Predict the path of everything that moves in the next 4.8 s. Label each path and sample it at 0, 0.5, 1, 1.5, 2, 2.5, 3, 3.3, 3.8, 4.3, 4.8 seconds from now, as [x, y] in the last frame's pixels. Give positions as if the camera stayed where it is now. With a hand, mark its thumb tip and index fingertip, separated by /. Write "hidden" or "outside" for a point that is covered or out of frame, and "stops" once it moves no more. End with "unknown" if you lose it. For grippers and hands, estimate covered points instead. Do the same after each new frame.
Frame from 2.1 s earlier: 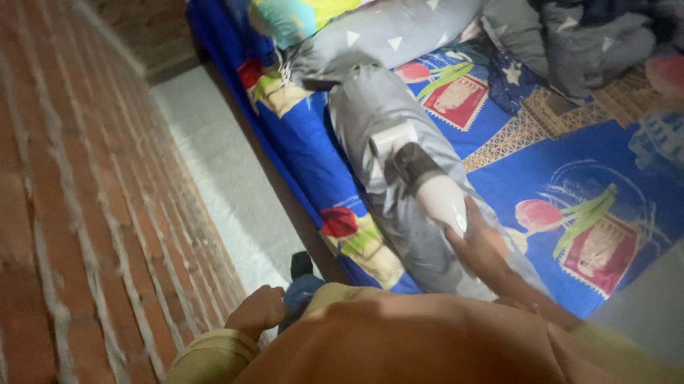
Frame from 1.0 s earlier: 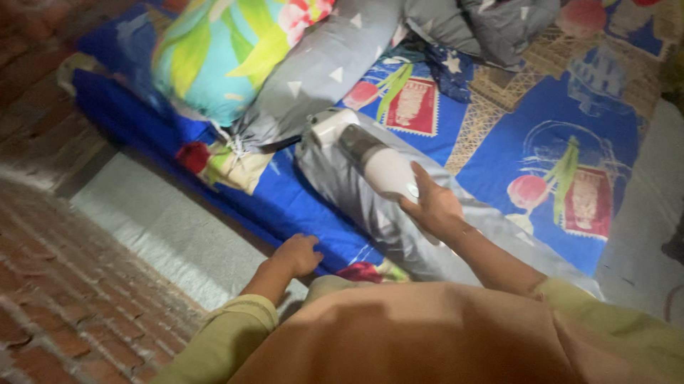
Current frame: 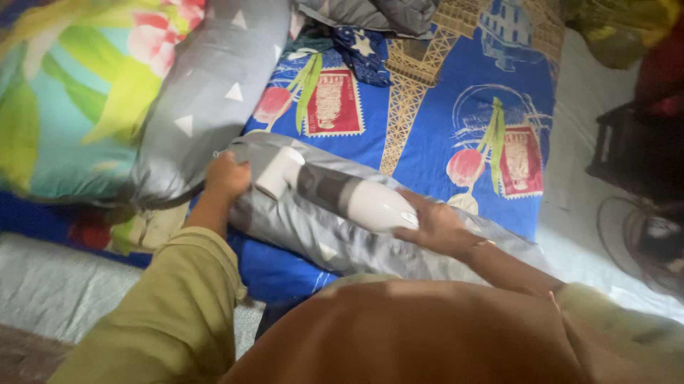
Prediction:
white handheld vacuum cleaner: [351, 196] [357, 183] [423, 216] [349, 185] [507, 238] [517, 266] [445, 256] [372, 213] [273, 182] [352, 189] [365, 222]
left hand: [249, 161]/[232, 158] [230, 162]/[223, 173] [209, 171]/[202, 177] [197, 179]/[190, 182] [276, 178]/[268, 173] [335, 247]/[328, 220] [280, 282]/[268, 269] [240, 271]/[223, 265] [126, 204]/[82, 206] [77, 180]/[30, 202] [214, 177]/[202, 150]
right hand: [400, 235]/[403, 194] [400, 220]/[408, 194] [465, 251]/[470, 218] [398, 221]/[402, 193] [540, 285]/[547, 269] [549, 318]/[567, 291] [491, 296]/[494, 258] [411, 252]/[423, 212] [314, 221]/[328, 176] [366, 236]/[392, 215] [374, 275]/[413, 255]

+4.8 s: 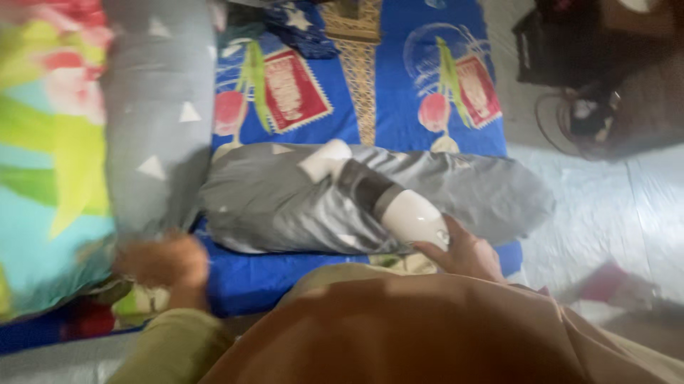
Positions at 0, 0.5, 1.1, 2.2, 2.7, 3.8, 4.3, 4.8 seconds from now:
white handheld vacuum cleaner: [387, 202] [566, 212] [501, 198] [585, 246] [595, 232] [551, 199] [514, 213] [396, 195]
gray bolster with white triangles: [374, 199] [352, 201] [353, 203] [362, 199] [369, 198] [389, 202] stops
left hand: [214, 215]/[189, 192] [290, 202]/[273, 181] [295, 219]/[266, 195] [321, 235]/[303, 214] [328, 230]/[314, 212] [330, 249]/[318, 241] [313, 289]/[309, 285] [297, 326]/[292, 327]
right hand: [418, 246]/[441, 215] [567, 246]/[600, 252] [534, 237]/[550, 213] [598, 271]/[612, 276] [597, 271]/[610, 278] [586, 244]/[604, 205] [566, 244]/[566, 226] [452, 215]/[450, 194]

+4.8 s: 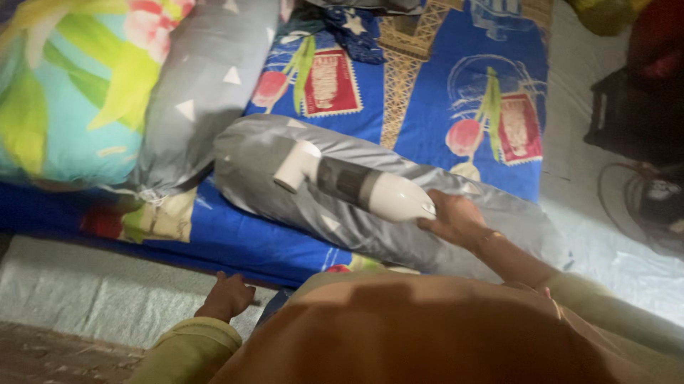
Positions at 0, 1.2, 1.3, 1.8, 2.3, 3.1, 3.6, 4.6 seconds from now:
white handheld vacuum cleaner: [371, 189] [386, 176] [357, 176] [327, 161] [456, 208] [539, 228] [634, 278] [534, 293]
left hand: [252, 291]/[250, 292] [211, 251]/[204, 245] [211, 255]/[203, 249] [234, 273]/[224, 267] [330, 292]/[317, 285] [352, 304]/[344, 302] [349, 296]/[339, 293] [350, 291]/[350, 284]
right hand: [419, 224]/[426, 204] [416, 218]/[425, 212] [392, 219]/[404, 204] [379, 191]/[391, 171] [519, 239]/[525, 218] [583, 278]/[592, 267] outside [605, 332]/[597, 311]

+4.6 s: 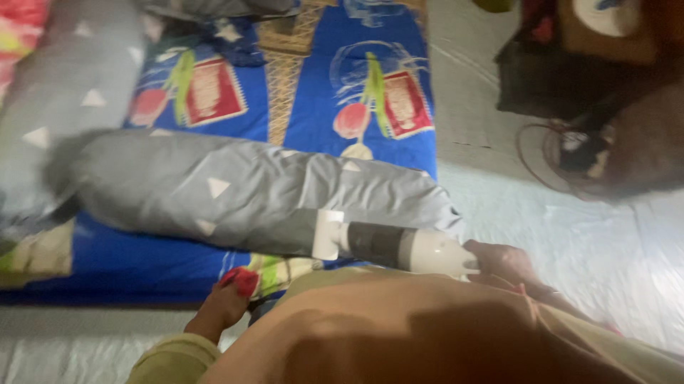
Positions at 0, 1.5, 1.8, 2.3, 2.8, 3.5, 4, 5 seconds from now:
white handheld vacuum cleaner: [409, 250] [110, 184] [141, 164] [265, 152] [358, 155] [461, 204] [429, 183] [308, 182]
left hand: [251, 289]/[255, 282] [133, 342]/[125, 337] [131, 343]/[125, 339] [161, 326]/[152, 318] [212, 287]/[205, 280] [266, 255]/[262, 253] [265, 259]/[254, 255] [217, 283]/[210, 278]
right hand: [472, 272]/[464, 253] [170, 203]/[164, 165] [179, 190]/[194, 153] [281, 160]/[300, 150] [381, 166]/[392, 156] [502, 246]/[515, 237] [463, 215]/[478, 203] [347, 208]/[365, 189]

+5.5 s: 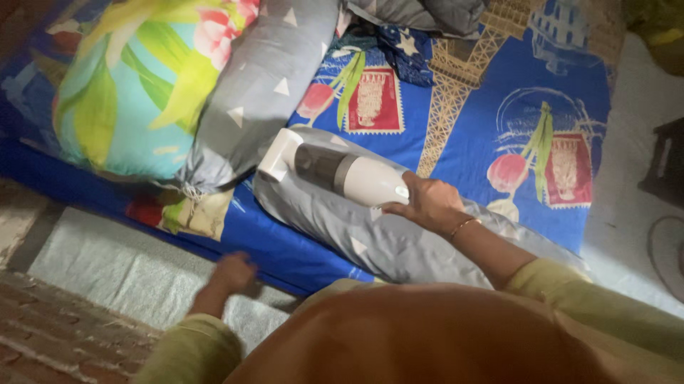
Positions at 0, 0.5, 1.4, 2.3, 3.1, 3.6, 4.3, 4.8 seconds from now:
white handheld vacuum cleaner: [347, 175] [397, 213] [422, 212] [669, 331] outside [683, 292] [496, 197] [506, 210]
colorful floral bolster: [147, 83] [147, 83] [243, 85] [460, 159] [452, 153] [430, 135] [430, 135] [418, 134]
left hand: [256, 266]/[248, 260] [142, 167]/[71, 162] [272, 150]/[274, 142] outside/[666, 253] [557, 249]/[553, 241] [461, 242]/[458, 237] [364, 138]/[356, 139] [343, 55]/[343, 34]
right hand: [386, 211]/[409, 188] [426, 257]/[452, 237] [445, 262]/[468, 251] outside outside outside [518, 249]/[546, 243] [505, 255]/[536, 270]

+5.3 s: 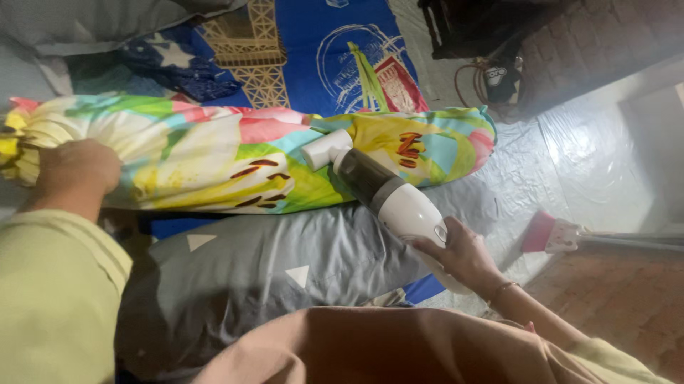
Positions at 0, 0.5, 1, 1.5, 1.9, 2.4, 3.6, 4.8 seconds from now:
white handheld vacuum cleaner: [390, 195] [331, 188] [345, 162] [386, 188] [307, 206] [328, 198] [277, 206] [511, 189]
colorful floral bolster: [256, 158] [254, 177] [253, 174] [259, 172] [247, 176] [247, 179] [261, 177] [304, 185]
left hand: [100, 163]/[94, 161] [85, 211]/[73, 201] [107, 207]/[88, 176] [33, 217]/[9, 222] [2, 230]/outside [114, 235]/[54, 197] [90, 263]/[51, 219] [372, 259]/[348, 233]
right hand: [415, 244]/[438, 238] [368, 235]/[391, 214] [376, 199]/[408, 184] [412, 231]/[435, 218] [357, 244]/[360, 189] [377, 232]/[375, 174] [339, 232]/[329, 173] [549, 226]/[555, 179]

